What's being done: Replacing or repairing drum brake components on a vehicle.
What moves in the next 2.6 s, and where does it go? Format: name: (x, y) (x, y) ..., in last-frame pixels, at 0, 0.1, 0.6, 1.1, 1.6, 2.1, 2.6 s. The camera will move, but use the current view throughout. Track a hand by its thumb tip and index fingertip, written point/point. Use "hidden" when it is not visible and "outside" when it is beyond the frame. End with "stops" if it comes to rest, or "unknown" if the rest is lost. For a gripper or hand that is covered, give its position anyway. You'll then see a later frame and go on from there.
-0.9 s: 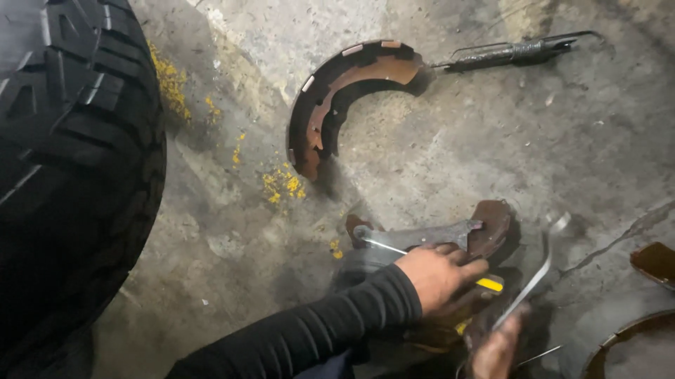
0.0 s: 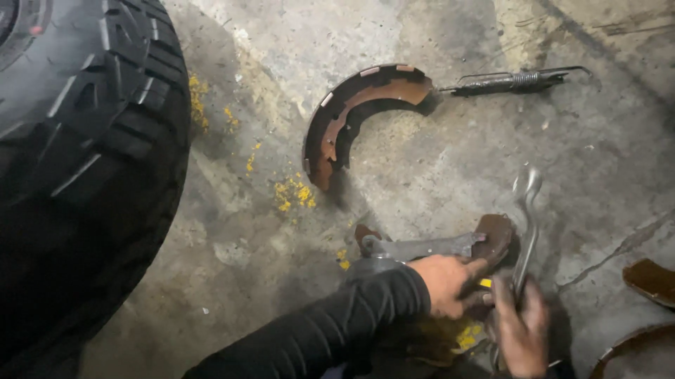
silver offset ring wrench: (523, 258) (525, 244) (469, 294) (431, 317) (436, 305) (432, 318) (430, 327)
yellow-handled screwdriver: (443, 271) (436, 271) (429, 313) (410, 336) (411, 327) (400, 327) (406, 335)
rusty brake shoe with gray lever: (438, 253) (438, 253) (438, 253) (459, 260) (464, 281) (458, 270) (459, 262)
left hand: (484, 304)/(480, 269) (450, 296)/(472, 248) (333, 252)/(359, 229) (337, 251)/(362, 229) (341, 248)/(363, 224) (356, 244)/(375, 220) (357, 240)/(378, 216)
right hand: (498, 281)/(495, 274) (491, 269)/(494, 263) (453, 331)/(458, 322) (407, 353)/(416, 342) (411, 343)/(419, 325) (397, 345)/(406, 340) (407, 350)/(414, 341)

